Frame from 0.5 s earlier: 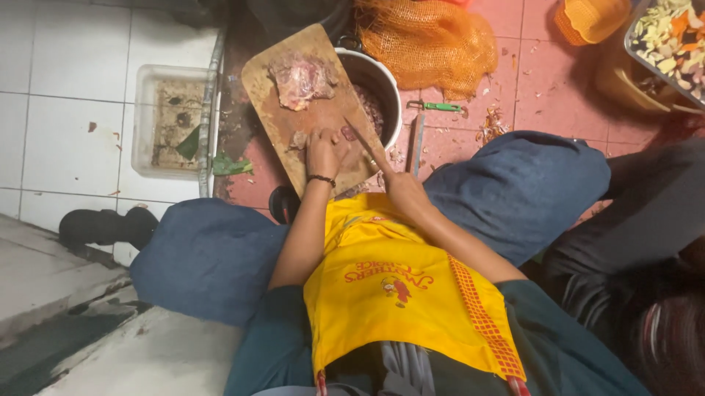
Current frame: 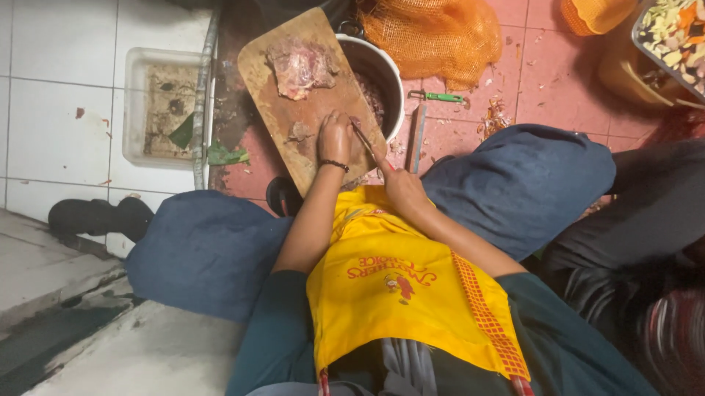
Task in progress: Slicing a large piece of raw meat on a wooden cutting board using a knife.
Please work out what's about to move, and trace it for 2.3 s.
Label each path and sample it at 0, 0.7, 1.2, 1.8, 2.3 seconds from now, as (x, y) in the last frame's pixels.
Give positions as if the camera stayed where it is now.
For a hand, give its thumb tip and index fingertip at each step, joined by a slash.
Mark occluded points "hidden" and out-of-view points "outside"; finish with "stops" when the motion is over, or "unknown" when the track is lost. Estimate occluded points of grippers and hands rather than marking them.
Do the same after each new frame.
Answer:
kitchen knife with red handle: (372, 151) (367, 138) (370, 150) (392, 119) (389, 120)
small pale meat strip: (300, 132) (300, 132) (300, 132) (319, 130) (333, 128)
left hand: (349, 125)/(348, 122) (350, 121)/(350, 119) (324, 119)/(325, 110) (316, 128)/(322, 114) (344, 131)/(336, 118)
right hand: (392, 180)/(379, 145) (390, 165)/(373, 134) (392, 173)/(378, 144) (408, 156)/(403, 121) (407, 149)/(406, 130)

